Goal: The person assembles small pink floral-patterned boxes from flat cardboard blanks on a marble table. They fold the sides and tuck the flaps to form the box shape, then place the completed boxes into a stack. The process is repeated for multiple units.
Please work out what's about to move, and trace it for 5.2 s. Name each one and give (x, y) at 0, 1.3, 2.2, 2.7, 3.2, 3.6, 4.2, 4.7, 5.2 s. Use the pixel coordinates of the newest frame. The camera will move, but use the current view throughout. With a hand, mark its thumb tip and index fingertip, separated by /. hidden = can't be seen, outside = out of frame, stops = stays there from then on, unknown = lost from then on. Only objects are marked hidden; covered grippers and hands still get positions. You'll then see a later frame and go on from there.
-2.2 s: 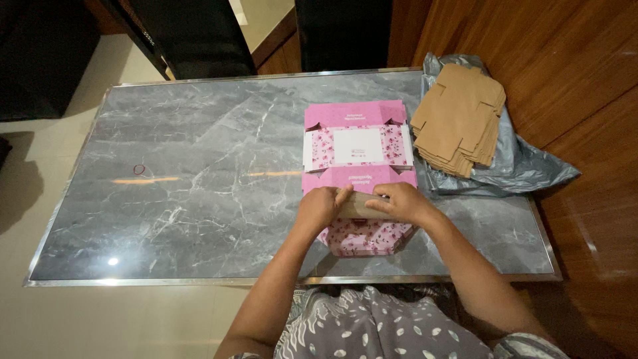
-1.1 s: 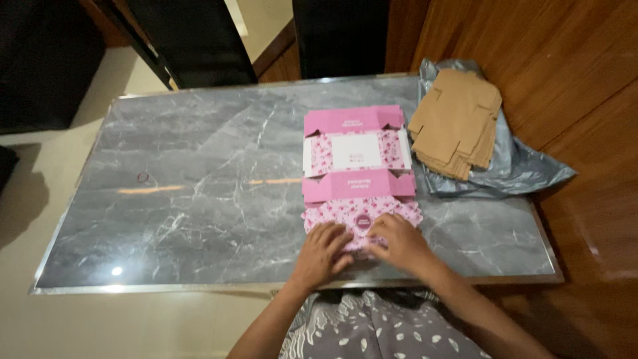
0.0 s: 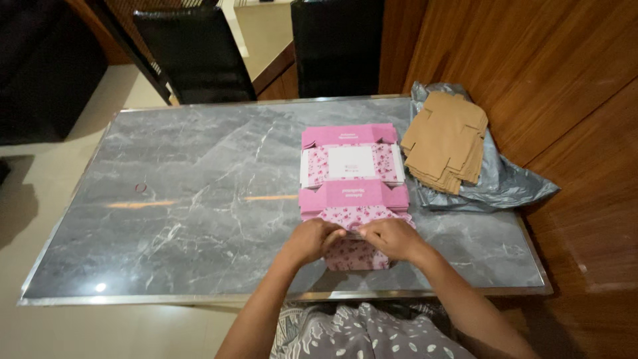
pink floral box blank: (353, 183) (374, 135) (343, 160) (346, 161) (348, 163) (353, 174) (354, 169) (357, 169) (354, 192)
left hand: (344, 234)/(341, 233) (332, 213)/(315, 180) (345, 240)/(348, 227) (345, 228)/(343, 222) (335, 243)/(317, 202) (314, 236)/(318, 222) (312, 194)/(307, 184) (336, 196)/(307, 160) (308, 225)/(304, 225)
right hand: (364, 236)/(364, 235) (391, 206)/(389, 200) (398, 225)/(397, 209) (373, 224)/(382, 222) (387, 227)/(409, 199) (401, 240)/(396, 229) (393, 199)/(409, 171) (375, 207)/(395, 171) (416, 177)/(424, 160)

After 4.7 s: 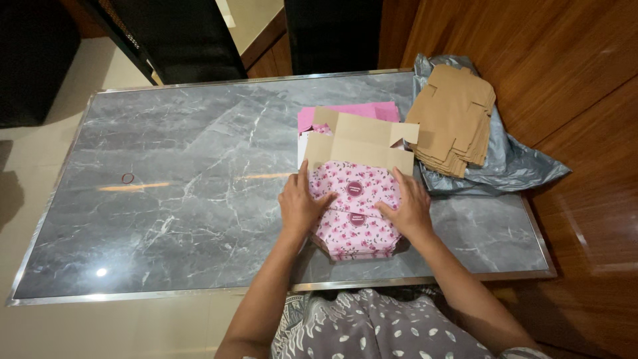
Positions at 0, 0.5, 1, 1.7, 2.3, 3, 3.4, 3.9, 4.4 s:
pink floral box blank: (357, 168) (354, 191) (351, 193) (348, 206) (335, 200) (346, 193) (345, 197) (328, 211) (329, 202)
left hand: (336, 196)/(303, 159) (307, 226)/(302, 227) (303, 225)/(299, 224) (306, 226)/(302, 226) (290, 201)/(257, 179) (331, 238)/(329, 215) (355, 241)/(353, 214) (332, 219)/(325, 201) (339, 230)/(332, 210)
right hand: (376, 206)/(396, 168) (420, 176)/(428, 157) (387, 150)/(390, 121) (377, 177)/(370, 158) (364, 198)/(374, 165) (413, 180)/(404, 159) (433, 168)/(409, 159) (337, 235)/(336, 194) (342, 274)/(341, 226)

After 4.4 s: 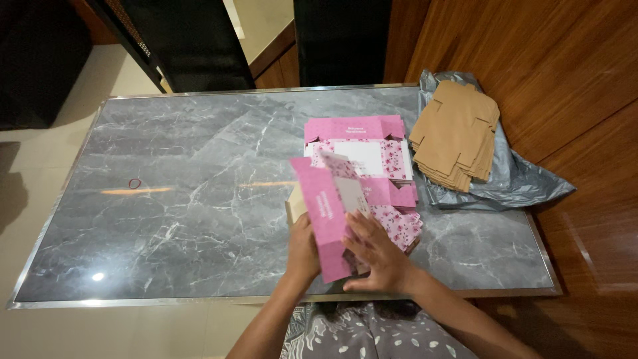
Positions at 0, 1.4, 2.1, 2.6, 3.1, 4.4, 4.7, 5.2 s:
pink floral box blank: (334, 211) (363, 214) (369, 229) (378, 220) (374, 222) (368, 209) (370, 203) (365, 195)
left hand: (342, 240)/(336, 219) (302, 155)/(308, 138) (342, 151)/(335, 130) (360, 166)/(350, 138) (369, 179)/(354, 149) (373, 253)/(375, 215) (375, 244)/(372, 207) (364, 219)/(368, 195)
right hand: (345, 284)/(345, 236) (388, 151)/(397, 135) (350, 174)/(356, 149) (432, 176)/(441, 163) (378, 212)/(381, 183) (391, 212)/(395, 187) (421, 214)/(446, 190) (379, 234)/(395, 194)

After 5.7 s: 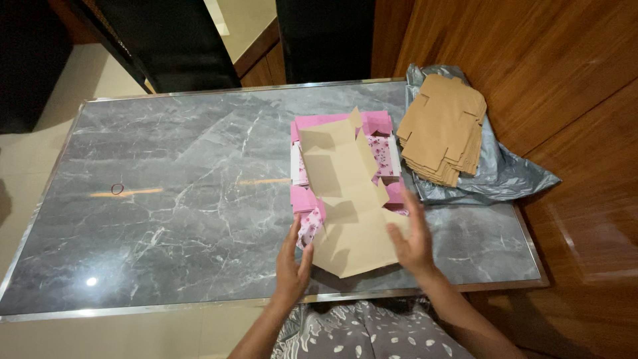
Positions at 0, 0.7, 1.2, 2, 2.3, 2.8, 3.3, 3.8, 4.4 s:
pink floral box blank: (349, 199) (352, 190) (346, 188) (345, 188) (345, 190) (351, 188) (338, 192) (329, 191) (332, 189)
left hand: (309, 246)/(297, 218) (370, 289)/(358, 247) (363, 285)/(353, 235) (359, 274)/(352, 232) (358, 281)/(351, 233) (342, 259)/(331, 224) (276, 217)/(257, 191) (358, 262)/(361, 240) (337, 215)/(332, 204)
right hand: (388, 224)/(406, 191) (399, 240)/(428, 212) (361, 262)/(362, 229) (365, 241)/(361, 224) (365, 231)/(357, 214) (378, 224)/(379, 208) (384, 246)/(380, 237) (411, 186)/(416, 165) (406, 218)/(403, 211)

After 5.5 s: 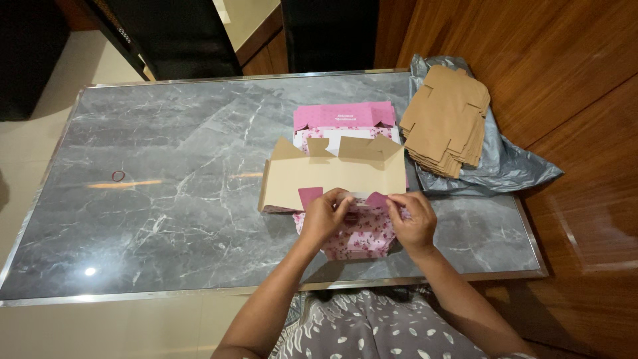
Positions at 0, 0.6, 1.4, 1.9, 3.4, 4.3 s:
pink floral box blank: (337, 177) (341, 177) (340, 188) (340, 196) (326, 140) (353, 159)
left hand: (351, 199)/(350, 199) (350, 213)/(351, 210) (336, 202)/(352, 199) (343, 184)/(352, 187) (375, 196)/(375, 180) (335, 218)/(335, 207)
right hand: (388, 201)/(391, 196) (393, 199)/(396, 187) (402, 185)/(398, 181) (401, 209)/(396, 207) (369, 220)/(373, 192) (398, 182)/(400, 161)

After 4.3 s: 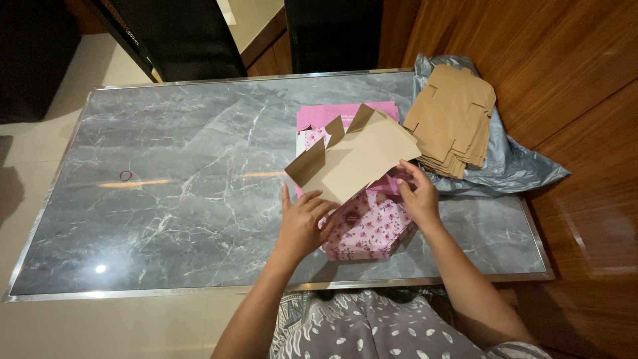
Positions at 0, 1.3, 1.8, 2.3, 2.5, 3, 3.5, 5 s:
pink floral box blank: (354, 160) (354, 156) (334, 164) (362, 176) (356, 189) (350, 190) (357, 196) (363, 202)
left hand: (335, 218)/(334, 207) (333, 218)/(342, 208) (334, 216)/(341, 205) (325, 189)/(342, 173) (305, 187)/(330, 173) (327, 191)/(349, 202) (345, 207)/(353, 213) (357, 211)/(383, 213)
right hand: (399, 182)/(401, 161) (368, 196)/(370, 192) (358, 205)/(355, 188) (356, 220)/(365, 194) (357, 224)/(368, 195) (364, 221)/(366, 200) (386, 195)/(370, 191) (375, 209)/(377, 211)

